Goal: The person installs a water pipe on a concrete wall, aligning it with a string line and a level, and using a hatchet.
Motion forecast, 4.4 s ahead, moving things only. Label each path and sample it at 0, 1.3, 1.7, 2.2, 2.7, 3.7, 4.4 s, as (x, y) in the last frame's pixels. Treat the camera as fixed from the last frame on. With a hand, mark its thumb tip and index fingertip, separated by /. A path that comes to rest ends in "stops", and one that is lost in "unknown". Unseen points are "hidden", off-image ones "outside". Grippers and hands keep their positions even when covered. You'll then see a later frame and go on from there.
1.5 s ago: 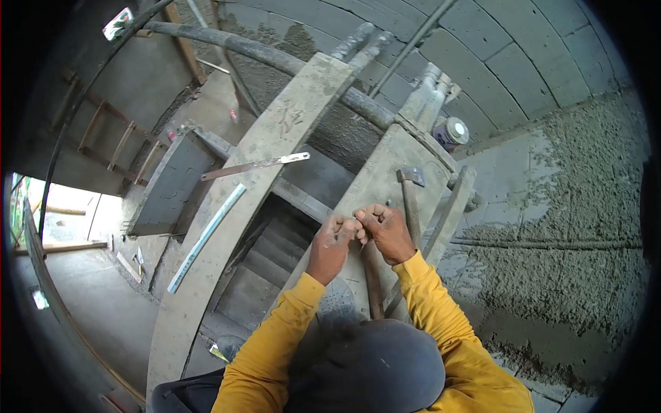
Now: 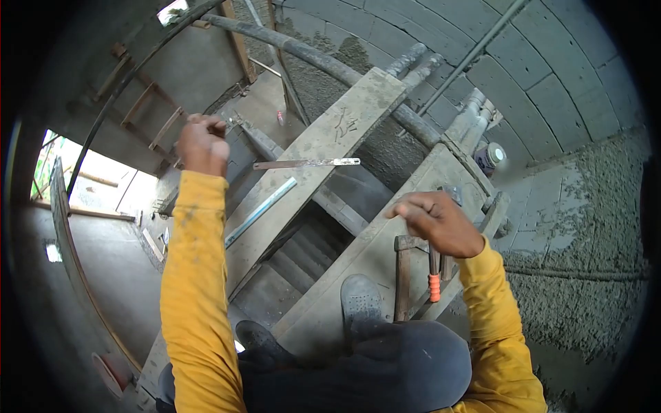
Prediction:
thin tie wire: hidden hidden hidden (179, 309) (180, 335) hidden hidden
left hand: (209, 117)/(206, 112) (367, 214)/(368, 212) (171, 210)/(185, 222) (141, 318)/(145, 317) (137, 334)/(146, 333) unknown
right hand: (400, 208)/(395, 220) (418, 94)/(391, 103) (239, 138)/(238, 144) (195, 288)/(205, 280) (185, 316)/(208, 321) unknown

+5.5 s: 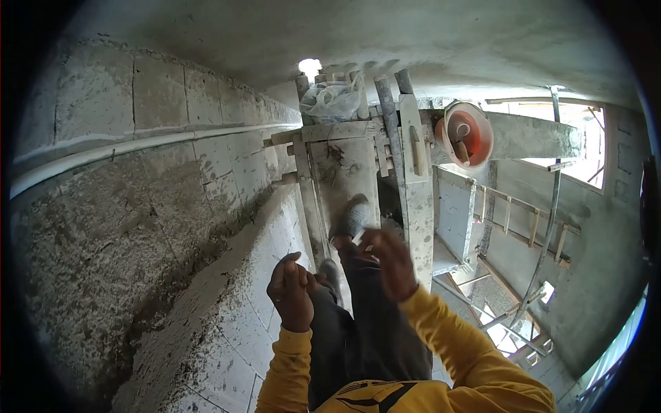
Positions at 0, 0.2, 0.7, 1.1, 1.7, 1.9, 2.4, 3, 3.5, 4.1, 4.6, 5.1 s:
thin tie wire: (281, 260) (294, 240) (313, 209) (310, 206) (318, 203) (318, 202) (317, 200) (318, 199) (319, 198) (360, 176) (525, 261) (562, 378)
dark metal nail: hidden hidden hidden hidden hidden hidden hidden (343, 137) (337, 144) (416, 190) hidden hidden
left hand: (288, 261)/(301, 255) (291, 244)/(294, 235) (311, 215)/(317, 213) (310, 211)/(316, 210) (318, 208)/(323, 207) (319, 207)/(324, 206) (319, 205)/(325, 204) (320, 204)/(325, 204) (319, 203)/(324, 203) (352, 183)/(361, 176) (527, 237)/(530, 221) (607, 332)/(600, 328)
right hand: (372, 239)/(364, 238) (361, 176)/(362, 177) (331, 155)/(332, 155) (328, 154)/(331, 156) (325, 148)/(330, 149) (324, 147)/(328, 148) (340, 146)/(345, 146) (345, 139)/(346, 138) (337, 144)/(340, 145) (428, 194)/(422, 199) (532, 362)/(524, 345) (528, 409)/(530, 399)

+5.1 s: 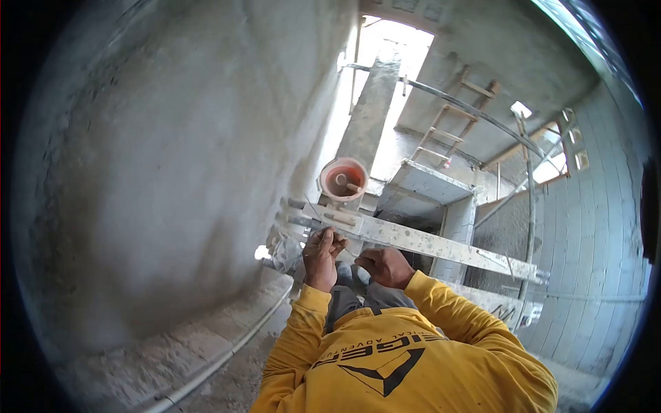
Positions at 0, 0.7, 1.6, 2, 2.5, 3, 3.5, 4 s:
thin tie wire: (346, 249) (470, 248) (491, 263) (486, 264) (487, 257) (496, 271) (499, 273) (490, 272)
left hand: (327, 231)/(331, 230) (454, 251)/(452, 256) (490, 244)/(491, 248) (486, 237)/(487, 245) (487, 236)/(490, 243) (499, 277)/(493, 281) (500, 281)/(495, 284) (490, 274)/(487, 276)
right hand: (362, 264)/(362, 260) (483, 262)/(484, 253) (497, 273)/(488, 279) (488, 273)/(480, 277) (488, 273)/(481, 271) (507, 271)/(499, 266) (512, 273)/(503, 265) (496, 276)/(492, 275)

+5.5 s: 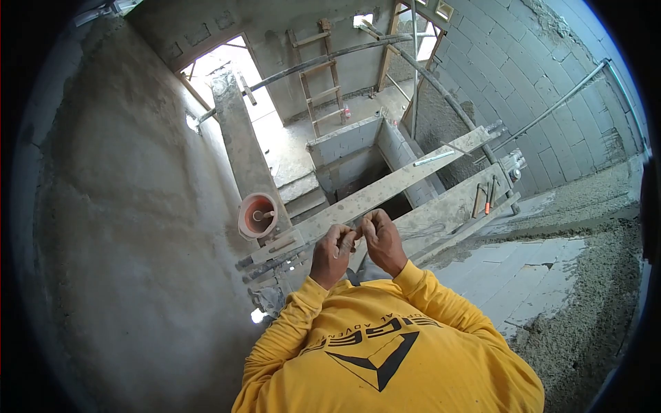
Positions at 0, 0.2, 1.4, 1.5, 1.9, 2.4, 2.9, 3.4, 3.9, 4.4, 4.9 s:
thin tie wire: (356, 231) (365, 222) (350, 236) (348, 236) (343, 235) (350, 236) (380, 229) (409, 222) (434, 215) (427, 217) (420, 219)
dark metal nail: (357, 236) (363, 240) (352, 237) (350, 237) (346, 235) (354, 239) hidden hidden hidden (432, 223) (431, 226)
left hand: (353, 235)/(352, 235) (359, 241)/(359, 240) (346, 235)/(352, 237) (344, 236)/(349, 238) (338, 234)/(340, 239) (350, 238)/(348, 242) (358, 226)/(358, 229) (410, 207)/(413, 210) (434, 218)/(427, 220) (425, 208)/(414, 212) (410, 204)/(402, 217)
right hand: (363, 222)/(364, 222) (376, 208)/(376, 210) (360, 239)/(361, 232) (357, 239)/(359, 233) (352, 241)/(354, 243) (362, 241)/(365, 240) (369, 234)/(369, 230) (418, 219)/(418, 216) (440, 231)/(437, 227) (446, 211)/(434, 228) (434, 233)/(434, 231)

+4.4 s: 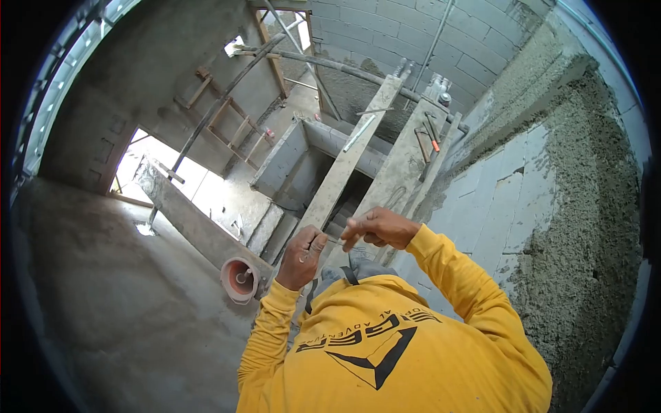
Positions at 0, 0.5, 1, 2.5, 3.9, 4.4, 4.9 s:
thin tie wire: (334, 241) (332, 241) (340, 250) (342, 243) (367, 268) (365, 261) (358, 269)
dark metal nail: (342, 243) (346, 243) (357, 244) (345, 241) hidden (368, 260) (361, 267)
left hand: (325, 235)/(321, 241) (316, 233)/(316, 248) (320, 246)/(322, 253) (338, 245)/(343, 244) (366, 274)/(365, 275) (365, 266)/(362, 264) (359, 276)/(357, 278)
right hand: (348, 225)/(349, 243) (352, 248)/(352, 244) (362, 246)/(366, 243) (352, 243)/(351, 240) (373, 273)/(374, 268) (374, 259)/(379, 260) (370, 272)/(370, 264)

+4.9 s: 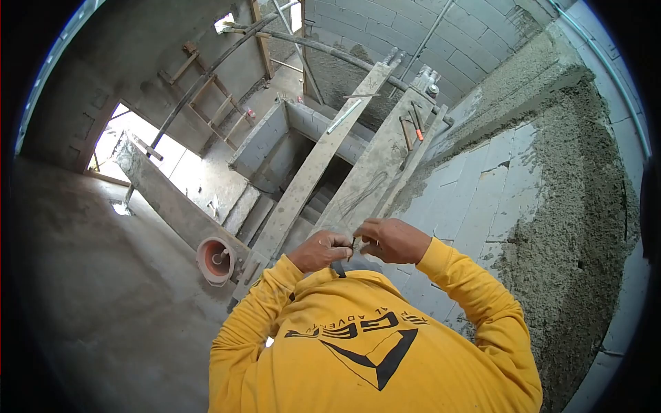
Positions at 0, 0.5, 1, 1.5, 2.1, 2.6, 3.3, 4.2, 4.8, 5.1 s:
thin tie wire: (350, 246) hidden hidden hidden hidden (329, 238) (339, 241) (354, 239) (363, 238) (364, 238)
dark metal nail: (353, 244) hidden hidden hidden hidden (335, 236) (345, 242) (363, 235) (374, 231) (374, 233)
left hand: (350, 253)/(348, 255) (352, 274)/(352, 267) (354, 282)/(352, 281) (357, 278)/(353, 274) (345, 279)/(346, 276) (335, 241)/(335, 246) (336, 230)/(340, 246) (351, 234)/(342, 243) (356, 238)/(358, 251) (360, 241)/(356, 244)
right hand: (363, 248)/(363, 240) (365, 267)/(358, 265) (361, 277)/(358, 272) (365, 267)/(368, 269) (354, 277)/(352, 271) (344, 243)/(350, 241) (352, 250)/(355, 243) (353, 243)/(356, 247) (375, 238)/(375, 244) (376, 242)/(378, 243)

